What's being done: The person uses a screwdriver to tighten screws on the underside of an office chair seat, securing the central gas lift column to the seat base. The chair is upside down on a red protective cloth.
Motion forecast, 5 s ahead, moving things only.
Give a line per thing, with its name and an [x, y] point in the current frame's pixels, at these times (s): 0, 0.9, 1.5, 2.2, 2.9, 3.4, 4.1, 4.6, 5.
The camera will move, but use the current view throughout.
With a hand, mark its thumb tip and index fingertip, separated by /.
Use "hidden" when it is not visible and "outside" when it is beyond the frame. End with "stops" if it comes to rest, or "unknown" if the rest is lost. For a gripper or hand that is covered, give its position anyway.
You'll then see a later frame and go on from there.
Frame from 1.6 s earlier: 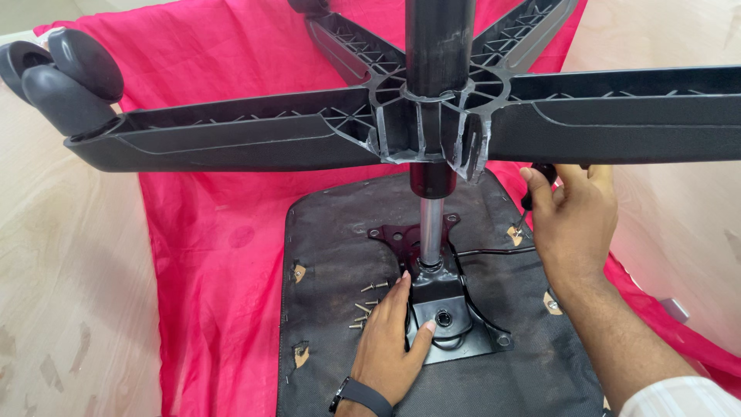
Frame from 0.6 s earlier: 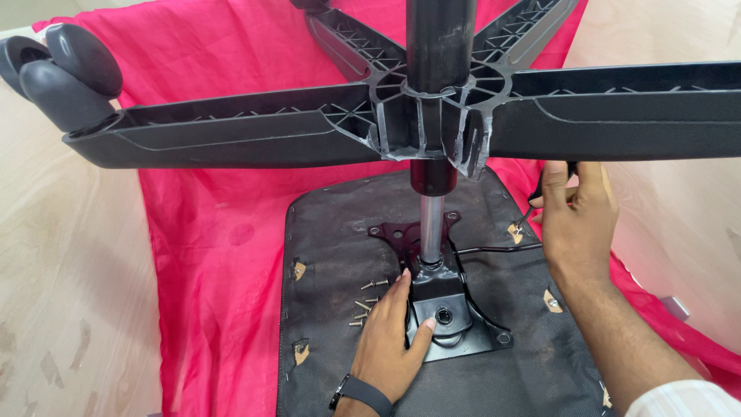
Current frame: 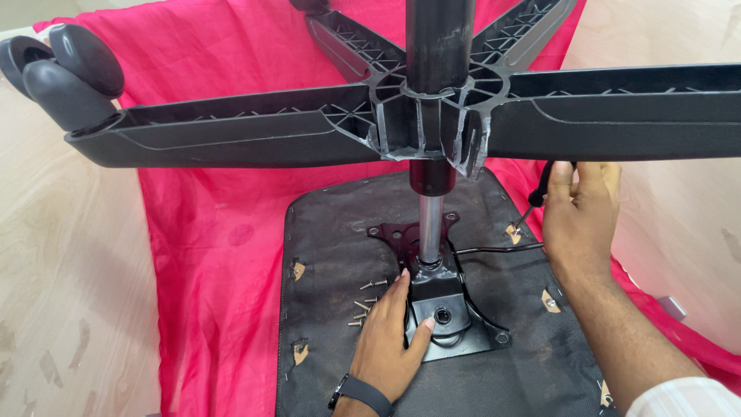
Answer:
black-handled screwdriver: [537, 197] [534, 201] [534, 199] [536, 197] [532, 196] [536, 197] [528, 198] [529, 196] [523, 189]
right hand: [557, 161]/[564, 139] [523, 175]/[549, 149] [541, 168]/[560, 146] [546, 175]/[565, 151] [553, 168]/[555, 148] [541, 171]/[558, 151] [530, 164]/[558, 138] [529, 156]/[547, 137] [521, 169]/[528, 155]

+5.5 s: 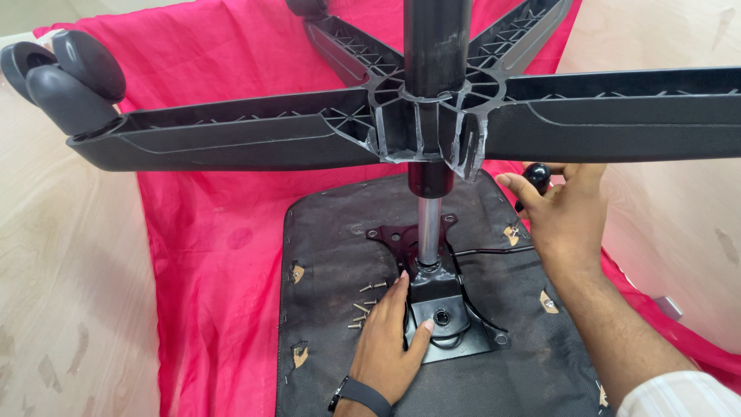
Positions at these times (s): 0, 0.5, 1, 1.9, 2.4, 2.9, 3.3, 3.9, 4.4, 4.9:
black-handled screwdriver: [521, 204] [529, 196] [526, 199] [532, 197] [526, 197] [532, 187] [524, 200] stops
right hand: [502, 176]/[547, 158] [543, 170]/[545, 148] [518, 172]/[540, 163] [535, 174]/[562, 155] [533, 159]/[536, 155] [541, 162]/[537, 153] [517, 163]/[544, 148] [524, 162]/[544, 154] [525, 154]/[543, 154] [526, 155]/[542, 146]

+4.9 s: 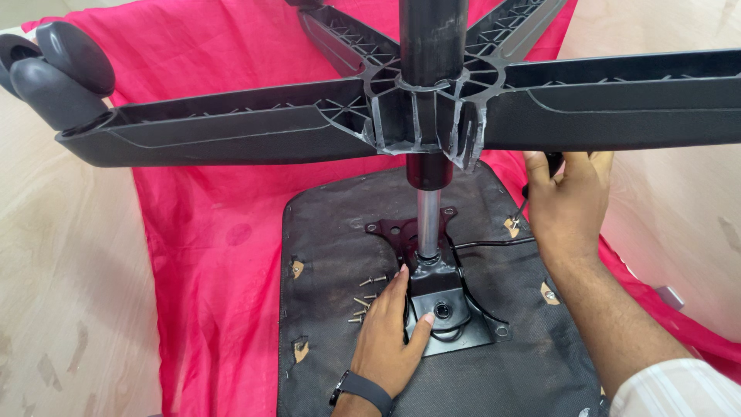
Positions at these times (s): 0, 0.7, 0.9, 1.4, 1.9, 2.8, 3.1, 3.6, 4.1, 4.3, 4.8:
black-handled screwdriver: [526, 191] [522, 191] [525, 187] [537, 182] [524, 170] [518, 174] [519, 175] [530, 165] [526, 184] [522, 187] [522, 174]
right hand: [526, 146]/[543, 136] [520, 149]/[536, 132] [519, 157]/[531, 142] [509, 165]/[533, 155] [516, 166]/[530, 134] [508, 171]/[515, 150] [496, 165]/[506, 144] [513, 158]/[518, 149] [527, 164]/[548, 148] [527, 163]/[534, 144] [506, 170]/[505, 158]

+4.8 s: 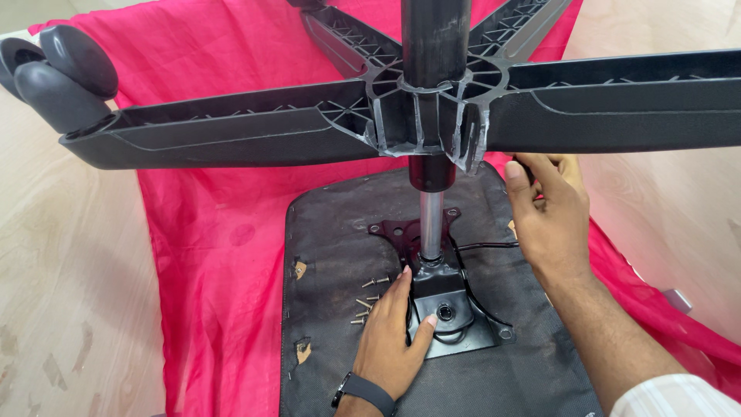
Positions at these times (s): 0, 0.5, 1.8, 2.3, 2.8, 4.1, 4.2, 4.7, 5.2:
black-handled screwdriver: [527, 175] [534, 192] [528, 191] [530, 188] [525, 192] [532, 179] [533, 177] [528, 167] [538, 178]
right hand: [510, 171]/[509, 159] [544, 167]/[553, 134] [528, 163]/[544, 148] [541, 159]/[541, 148] [521, 170]/[530, 144] [501, 172]/[527, 149] [501, 169]/[521, 151] [520, 166]/[526, 142] [519, 168]/[544, 160]

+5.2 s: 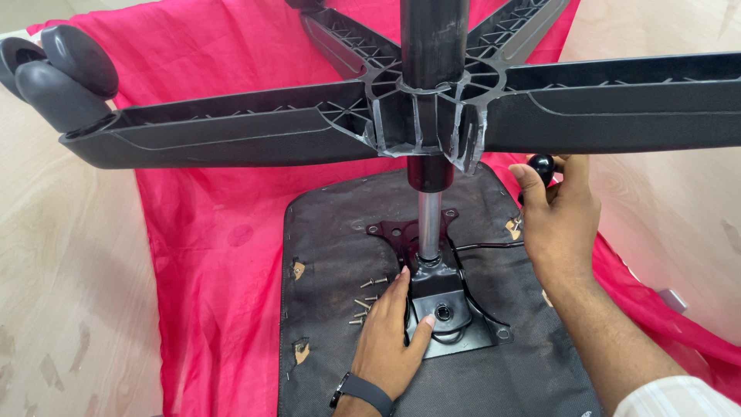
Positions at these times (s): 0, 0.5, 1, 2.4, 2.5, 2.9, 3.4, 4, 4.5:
black-handled screwdriver: [535, 180] [527, 188] [524, 191] [514, 176] [520, 176] [527, 187] [528, 190] [533, 188] [527, 185]
right hand: [516, 169]/[541, 161] [535, 164]/[534, 150] [520, 166]/[533, 145] [516, 169]/[518, 144] [502, 174]/[518, 149] [537, 164]/[549, 148] [525, 154]/[540, 141] [538, 158]/[548, 143] [539, 161]/[535, 146]

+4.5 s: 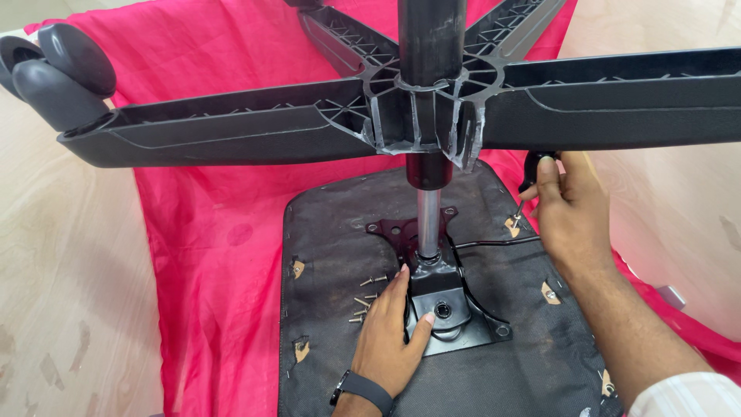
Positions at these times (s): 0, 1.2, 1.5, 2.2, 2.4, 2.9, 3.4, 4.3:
black-handled screwdriver: [528, 183] [532, 184] [530, 180] [519, 187] [518, 189] [523, 177] [509, 172] [454, 213]
left hand: [428, 317]/[398, 266] [428, 316]/[399, 266] [428, 316]/[399, 267] [428, 317]/[400, 267] [429, 317]/[399, 267] [429, 317]/[399, 267] [429, 316]/[401, 265] [416, 304]/[406, 270]
right hand: [540, 159]/[535, 144] [539, 156]/[544, 143] [546, 155]/[544, 143] [517, 161]/[529, 158] [508, 170]/[537, 154] [533, 167]/[522, 151] [486, 177]/[509, 156] [463, 219]/[448, 201]

